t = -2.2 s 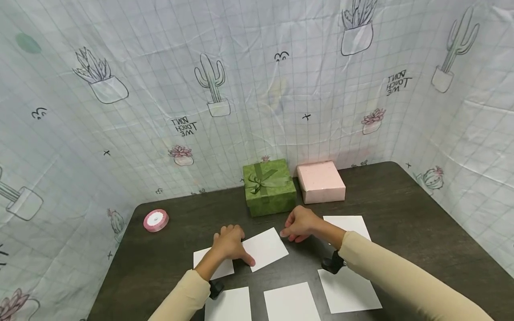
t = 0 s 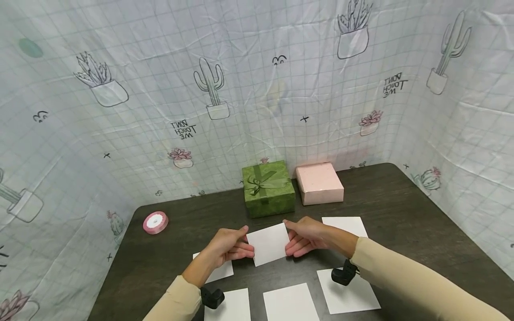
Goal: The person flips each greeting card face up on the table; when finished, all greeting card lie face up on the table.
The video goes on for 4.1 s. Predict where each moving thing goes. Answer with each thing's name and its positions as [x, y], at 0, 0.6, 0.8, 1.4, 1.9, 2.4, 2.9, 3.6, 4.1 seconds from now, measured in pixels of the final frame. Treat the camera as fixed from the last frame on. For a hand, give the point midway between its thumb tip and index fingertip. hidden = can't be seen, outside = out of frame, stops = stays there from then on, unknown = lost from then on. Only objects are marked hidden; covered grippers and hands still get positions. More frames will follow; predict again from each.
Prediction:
blue and white greeting card: [345, 228] [345, 228] [345, 228] [345, 228] [345, 228] [345, 228] [345, 228] [345, 239] [346, 240]
left hand: [257, 231] [262, 239] [263, 241] [269, 252] [269, 253] [299, 235] [330, 225] [333, 238] [332, 240]
right hand: [294, 230] [294, 234] [293, 235] [293, 246] [293, 248] [336, 223] [364, 225] [359, 235] [361, 236]

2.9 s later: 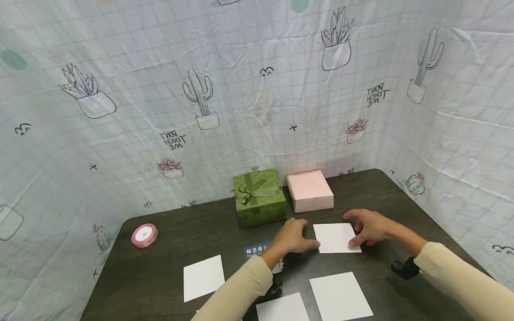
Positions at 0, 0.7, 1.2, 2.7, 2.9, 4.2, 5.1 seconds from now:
blue and white greeting card: [337, 238] [334, 245] [335, 246] [336, 250] [334, 246] [330, 239] [331, 240]
left hand: [321, 231] [324, 244] [323, 246] [327, 247] [326, 243] [316, 226] [325, 241]
right hand: [354, 230] [350, 240] [351, 241] [349, 241] [346, 239] [355, 226] [347, 230]

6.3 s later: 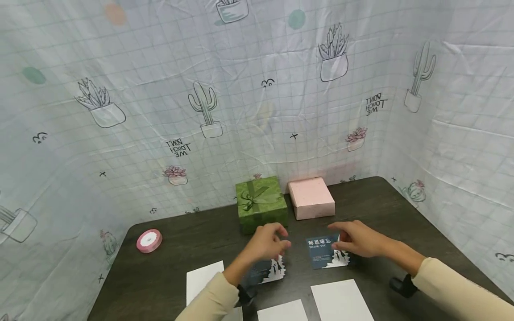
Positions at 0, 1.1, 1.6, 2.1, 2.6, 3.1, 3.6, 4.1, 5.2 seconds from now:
blue and white greeting card: [205, 281] [205, 281] [205, 282] [205, 283] [205, 281] [204, 268] [200, 262] [205, 262] [209, 276]
left hand: [297, 240] [201, 275] [204, 279] [204, 280] [206, 278] [205, 271] [203, 266] [198, 260] [209, 277]
right hand: [336, 236] [231, 261] [232, 266] [230, 275] [229, 273] [233, 268] [230, 254] [231, 253] [230, 269]

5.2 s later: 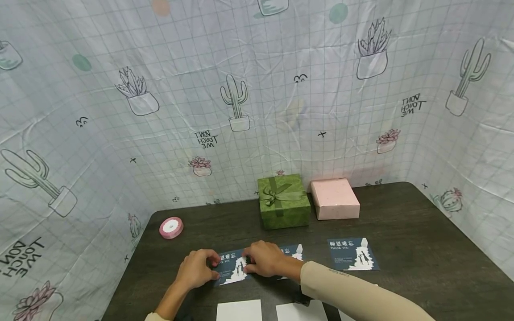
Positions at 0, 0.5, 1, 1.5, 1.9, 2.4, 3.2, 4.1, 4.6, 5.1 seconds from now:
blue and white greeting card: [239, 311] [239, 311] [239, 311] [238, 315] [237, 314] [236, 313] [230, 301] [228, 310] stops
left hand: [230, 268] [226, 295] [232, 312] [230, 314] [230, 315] [231, 311] [223, 306] [223, 305] [225, 311] [226, 312]
right hand: [251, 263] [251, 268] [261, 307] [262, 314] [266, 312] [261, 312] [261, 283] [254, 306] [252, 311] [254, 314]

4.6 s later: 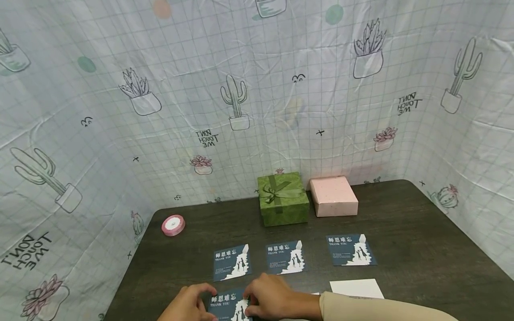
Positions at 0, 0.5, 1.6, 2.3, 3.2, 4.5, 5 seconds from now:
blue and white greeting card: [304, 309] [304, 309] [304, 309] [302, 303] [301, 300] [296, 296] [295, 297]
left hand: [226, 305] [227, 306] [287, 306] [289, 311] [291, 302] [278, 286] [282, 297]
right hand: [253, 305] [254, 307] [316, 305] [320, 309] [315, 298] [322, 285] [314, 292]

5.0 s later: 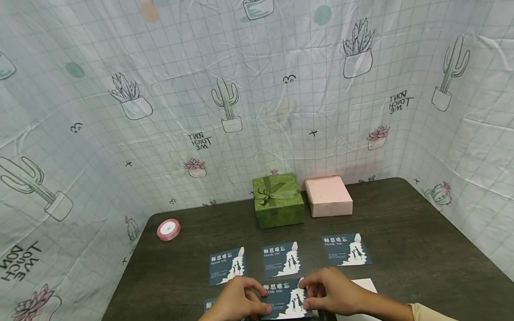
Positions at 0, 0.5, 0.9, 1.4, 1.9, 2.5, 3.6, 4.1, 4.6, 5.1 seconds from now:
blue and white greeting card: [363, 291] [363, 291] [363, 291] [363, 291] [363, 291] [371, 295] [375, 297] [375, 298] [376, 297] [383, 299]
left hand: [278, 300] [279, 308] [278, 305] [299, 286] [343, 296] [345, 295] [346, 288] [347, 279] [342, 284] [346, 296]
right hand: [309, 294] [305, 303] [305, 303] [336, 284] [369, 291] [376, 296] [373, 289] [379, 276] [384, 279] [384, 288]

